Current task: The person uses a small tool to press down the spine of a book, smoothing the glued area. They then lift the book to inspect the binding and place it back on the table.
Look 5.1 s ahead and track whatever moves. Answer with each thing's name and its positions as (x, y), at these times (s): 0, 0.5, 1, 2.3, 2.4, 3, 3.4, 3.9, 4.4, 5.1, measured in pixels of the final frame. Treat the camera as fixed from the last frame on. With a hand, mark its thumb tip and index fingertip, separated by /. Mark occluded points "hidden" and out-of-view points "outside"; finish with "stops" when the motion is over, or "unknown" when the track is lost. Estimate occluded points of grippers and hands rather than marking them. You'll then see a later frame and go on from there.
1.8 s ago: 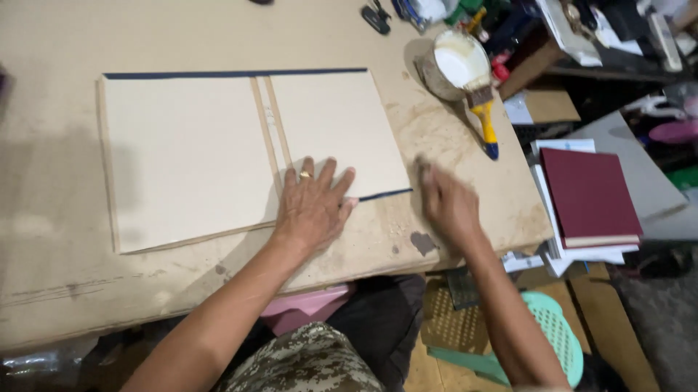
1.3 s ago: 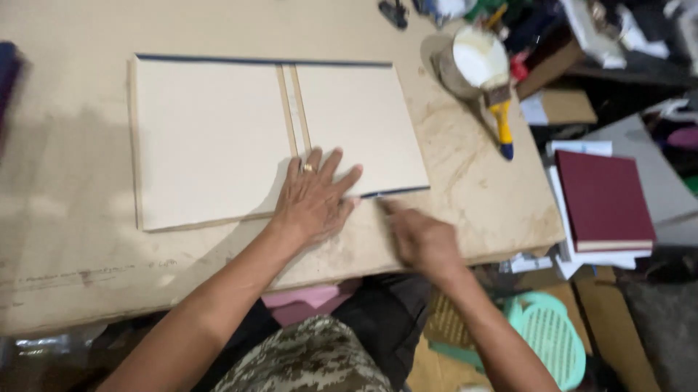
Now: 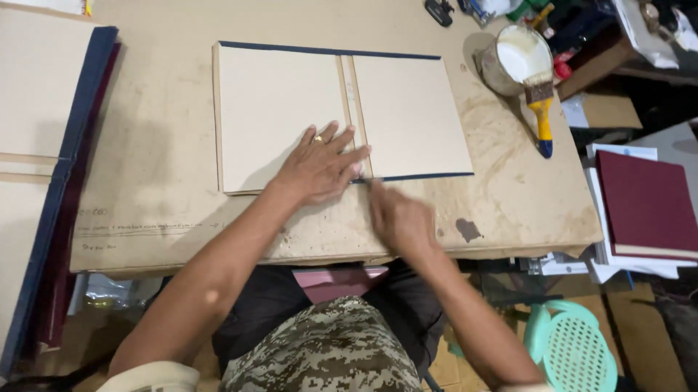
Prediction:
blue-edged book cover: (344, 114) (342, 118) (340, 120) (330, 113) (330, 115) (338, 115) (339, 110) (338, 109) (309, 99) (312, 132)
small wooden folding tool: (374, 184) (368, 154) (334, 184) (328, 158) (269, 196) (241, 192) (368, 176) (384, 156) (367, 160) (461, 172)
left hand: (359, 166)/(369, 150) (327, 186)/(330, 156) (272, 197)/(278, 162) (230, 191)/(247, 160) (227, 193)/(244, 162) (233, 198)/(238, 158) (265, 179)/(272, 157) (338, 196)/(351, 172) (339, 184)/(348, 162) (326, 223)/(334, 199)
right hand: (366, 199)/(372, 196) (361, 170)/(364, 154) (332, 206)/(338, 205) (322, 176)/(325, 163) (269, 213)/(270, 202) (259, 207)/(260, 190) (367, 192)/(374, 179) (383, 166)/(382, 154) (369, 172)/(370, 159) (462, 181)/(464, 171)

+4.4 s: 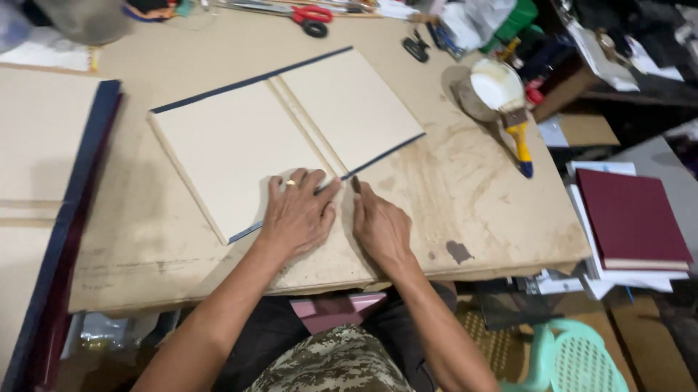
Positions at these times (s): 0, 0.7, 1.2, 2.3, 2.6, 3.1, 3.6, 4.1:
blue-edged book cover: (297, 131) (300, 162) (298, 161) (300, 163) (292, 167) (293, 159) outside outside
small wooden folding tool: (356, 185) (448, 191) (352, 208) (415, 192) (418, 161) (407, 161) (414, 163) (416, 165)
left hand: (330, 209)/(338, 187) (319, 248)/(326, 225) (336, 239)/(338, 222) (342, 253)/(339, 214) (182, 243)/(152, 208) (187, 177)/(190, 178) outside outside
right hand: (357, 197)/(358, 184) (449, 200)/(450, 190) (353, 223)/(354, 210) (414, 203)/(419, 197) (420, 170)/(423, 162) (412, 171)/(416, 165) (417, 170)/(420, 162) (419, 171)/(420, 161)

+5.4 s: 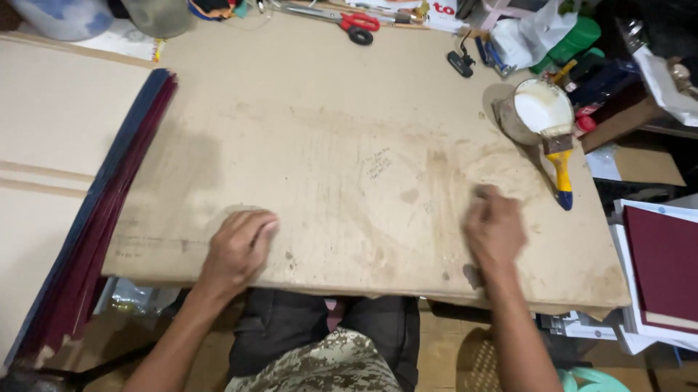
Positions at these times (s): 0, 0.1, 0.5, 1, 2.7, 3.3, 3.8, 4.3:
small wooden folding tool: (482, 193) (507, 200) (504, 200) hidden (511, 230) stops
stack of blue and maroon book covers: (71, 196) (71, 196) (71, 196) (71, 196) (266, 284) (285, 241) (356, 167) (374, 164)
left hand: (275, 226)/(281, 222) (264, 224)/(268, 221) (251, 220)/(240, 247) (53, 360)/(73, 339) unknown
right hand: (477, 203)/(475, 193) (503, 206)/(512, 197) (499, 203)/(503, 194) (491, 212)/(491, 193) (451, 232)/(394, 235) (414, 227)/(438, 207) (497, 234)/(493, 223) (525, 223)/(522, 184)

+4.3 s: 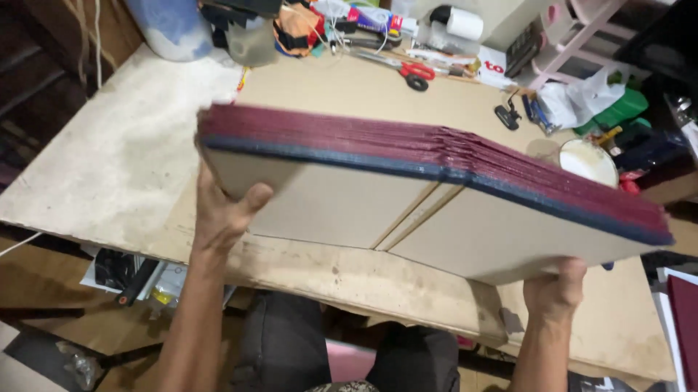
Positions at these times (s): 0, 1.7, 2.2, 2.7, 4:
stack of blue and maroon book covers: (420, 191) (394, 280) (402, 168) (407, 194) (399, 198)
left hand: (269, 196)/(231, 126) (420, 154)/(408, 136) (322, 192)/(308, 179) (345, 273)/(328, 238) (325, 263)/(315, 234)

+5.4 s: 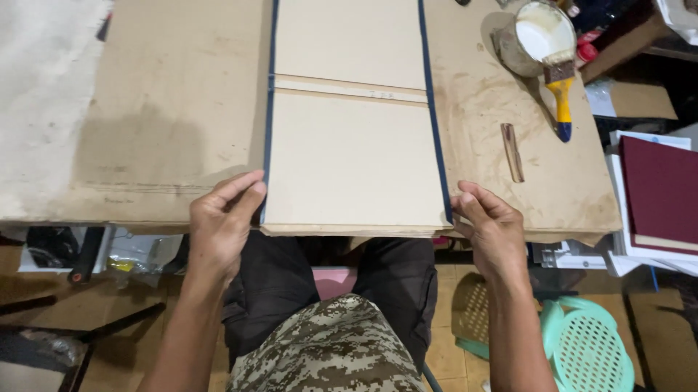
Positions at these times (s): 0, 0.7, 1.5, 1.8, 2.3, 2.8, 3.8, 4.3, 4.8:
right hand: (460, 198)/(462, 185) (446, 203)/(459, 186) (444, 204)/(457, 189) (446, 205)/(457, 191) (452, 202)/(463, 190) (445, 197)/(460, 183) (445, 201)/(460, 192) (445, 201)/(459, 191) (449, 195)/(463, 182)

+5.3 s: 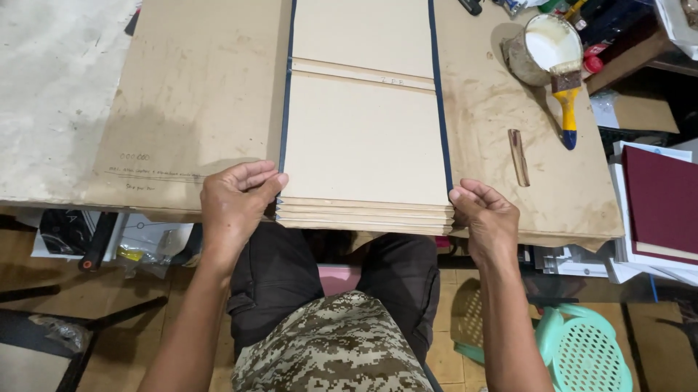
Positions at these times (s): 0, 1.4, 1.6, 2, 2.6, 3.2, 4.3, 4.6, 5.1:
left hand: (286, 179)/(269, 165) (288, 177)/(268, 160) (289, 179)/(268, 162) (286, 169)/(270, 155) (283, 168)/(274, 153) (285, 175)/(271, 161) (290, 172)/(273, 157) (291, 176)/(268, 155) (290, 169)/(271, 150)
right hand: (451, 194)/(465, 183) (458, 194)/(471, 181) (456, 195)/(469, 182) (452, 185)/(465, 175) (453, 182)/(467, 174) (451, 188)/(464, 177) (454, 187)/(466, 175) (453, 188)/(466, 173) (450, 180)/(464, 168)

